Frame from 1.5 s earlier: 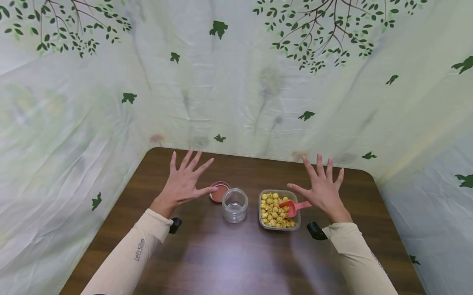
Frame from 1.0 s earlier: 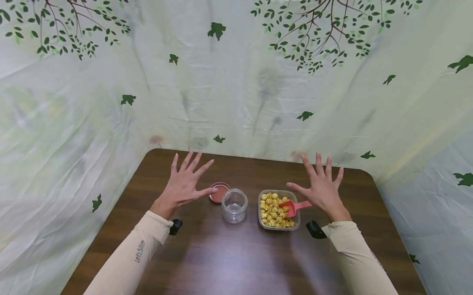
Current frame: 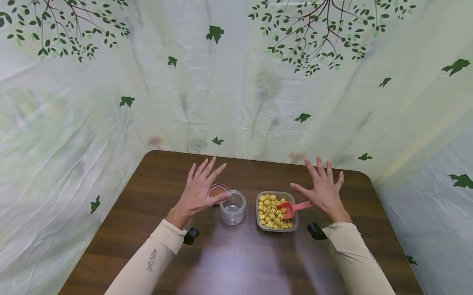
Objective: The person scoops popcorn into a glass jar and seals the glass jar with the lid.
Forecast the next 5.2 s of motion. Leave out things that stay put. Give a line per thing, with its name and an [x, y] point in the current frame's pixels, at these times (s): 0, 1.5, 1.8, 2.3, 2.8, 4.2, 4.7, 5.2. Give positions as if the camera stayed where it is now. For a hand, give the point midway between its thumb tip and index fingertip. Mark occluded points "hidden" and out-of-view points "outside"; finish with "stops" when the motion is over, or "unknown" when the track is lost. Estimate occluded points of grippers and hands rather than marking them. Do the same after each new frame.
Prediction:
pink plastic scoop: [289, 209] [289, 209] [289, 209] [289, 209] [289, 209] [290, 208] [295, 201] [291, 205]
right hand: [292, 171] [298, 189] [300, 191] [301, 193] [298, 199] [297, 200] [301, 194] [295, 200]

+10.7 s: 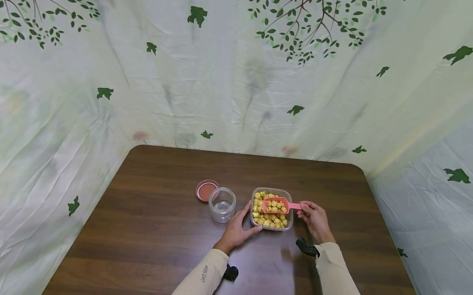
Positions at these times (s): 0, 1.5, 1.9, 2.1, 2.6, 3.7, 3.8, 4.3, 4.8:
pink plastic scoop: [280, 206] [281, 201] [280, 197] [280, 196] [274, 192] [253, 186] [251, 186] [245, 188] [241, 192]
right hand: [293, 203] [296, 197] [295, 194] [295, 192] [290, 188] [268, 179] [267, 179] [260, 181] [257, 183]

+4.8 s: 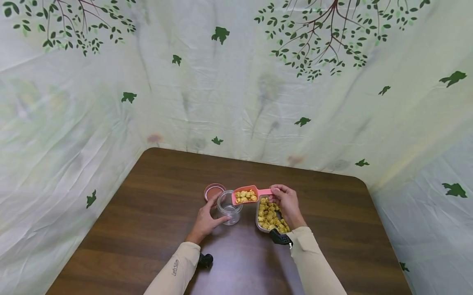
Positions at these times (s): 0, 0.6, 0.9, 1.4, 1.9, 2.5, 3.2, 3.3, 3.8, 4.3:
pink plastic scoop: [250, 194] [248, 195] [248, 194] [248, 192] [248, 192] [249, 193] [259, 187] [263, 186] [278, 186] [287, 188]
left hand: [219, 205] [219, 205] [220, 205] [220, 205] [220, 205] [220, 205] [224, 195] [225, 193] [238, 190] [252, 198]
right hand: [265, 187] [262, 187] [260, 185] [259, 183] [258, 182] [261, 184] [275, 181] [279, 181] [294, 181] [302, 184]

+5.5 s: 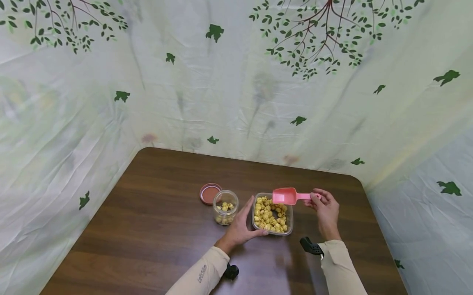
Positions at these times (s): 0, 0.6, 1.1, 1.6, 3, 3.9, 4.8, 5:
pink plastic scoop: [289, 196] [289, 201] [288, 202] [288, 202] [280, 209] stops
right hand: [304, 191] [303, 196] [301, 195] [299, 194] [288, 199] [285, 204] stops

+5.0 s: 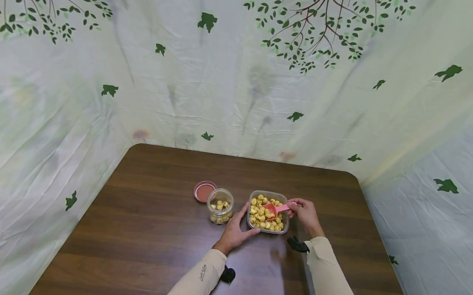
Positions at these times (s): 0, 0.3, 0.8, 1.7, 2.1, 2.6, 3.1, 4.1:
pink plastic scoop: [274, 211] [275, 210] [273, 210] [276, 210] [275, 210] [276, 210] [276, 208] [280, 197]
right hand: [281, 203] [282, 202] [281, 203] [285, 204] [285, 204] [286, 204] [287, 202] [295, 192]

